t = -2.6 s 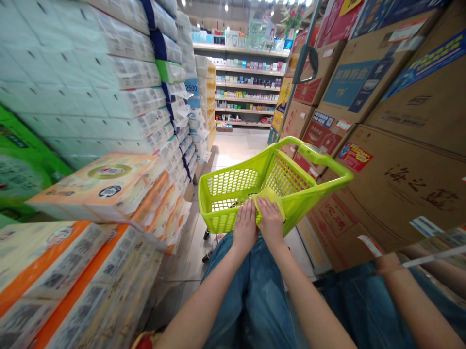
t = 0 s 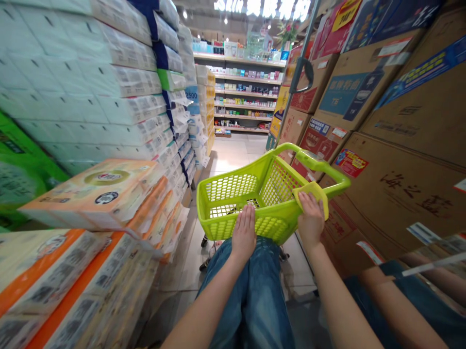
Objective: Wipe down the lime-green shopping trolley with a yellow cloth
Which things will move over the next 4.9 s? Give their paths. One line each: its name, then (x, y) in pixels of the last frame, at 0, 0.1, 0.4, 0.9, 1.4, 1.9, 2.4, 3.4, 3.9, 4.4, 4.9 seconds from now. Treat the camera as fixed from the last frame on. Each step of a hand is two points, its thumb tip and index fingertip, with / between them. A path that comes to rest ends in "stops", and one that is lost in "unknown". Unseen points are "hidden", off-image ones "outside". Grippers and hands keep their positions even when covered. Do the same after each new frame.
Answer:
lime-green shopping trolley: (255, 195) (256, 195) (256, 195) (251, 194) (238, 193) (231, 193) (231, 191) (229, 190) (225, 190) stops
yellow cloth: (312, 196) (293, 201) (276, 202) (307, 192) (277, 195) (311, 179) (307, 179) (279, 191) (293, 186) (303, 182) (274, 190)
left hand: (252, 231)/(254, 207) (252, 230)/(254, 207) (251, 230)/(254, 207) (244, 226)/(246, 204) (242, 216)/(241, 195) (256, 215)/(263, 194) (260, 215)/(263, 193) (258, 214)/(258, 193) (253, 213)/(255, 192) stops
right hand: (304, 212)/(296, 193) (287, 217)/(279, 198) (280, 220)/(267, 203) (297, 202)/(289, 191) (267, 206)/(259, 194) (306, 196)/(298, 179) (302, 196)/(291, 179) (272, 206)/(260, 190) (283, 198)/(275, 182) (294, 199)/(285, 182) (270, 204)/(257, 190)

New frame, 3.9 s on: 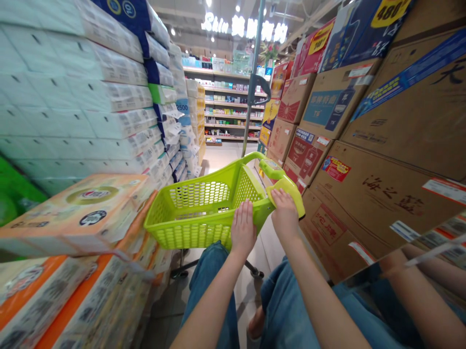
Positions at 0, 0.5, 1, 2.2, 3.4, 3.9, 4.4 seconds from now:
yellow cloth: (287, 194) (295, 190) (269, 199) (274, 198) (295, 192) (294, 189) (274, 199)
right hand: (278, 206)/(269, 191) (289, 207)/(279, 190) (266, 213)/(253, 199) (267, 213)/(256, 198) (289, 207)/(280, 189) (291, 208)/(280, 190) (271, 216)/(256, 201)

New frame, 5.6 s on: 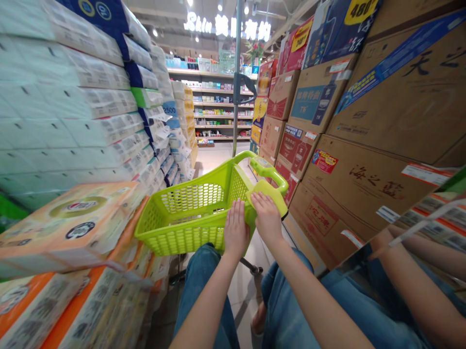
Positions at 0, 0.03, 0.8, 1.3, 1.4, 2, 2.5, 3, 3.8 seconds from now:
yellow cloth: (268, 195) (267, 196) (262, 198) (285, 187) (278, 191) (286, 188) (288, 182) (288, 185) (281, 194)
left hand: (243, 224)/(243, 202) (243, 224)/(243, 202) (243, 225)/(243, 203) (242, 228)/(243, 203) (242, 228)/(243, 203) (243, 228)/(243, 203) (244, 225)/(244, 201) (241, 223)/(244, 202) (245, 221)/(257, 211)
right hand: (263, 211)/(250, 196) (261, 212)/(248, 197) (256, 213)/(243, 200) (276, 199)/(268, 186) (266, 203)/(258, 190) (276, 204)/(268, 186) (286, 201)/(274, 184) (285, 202)/(273, 186) (280, 214)/(276, 196)

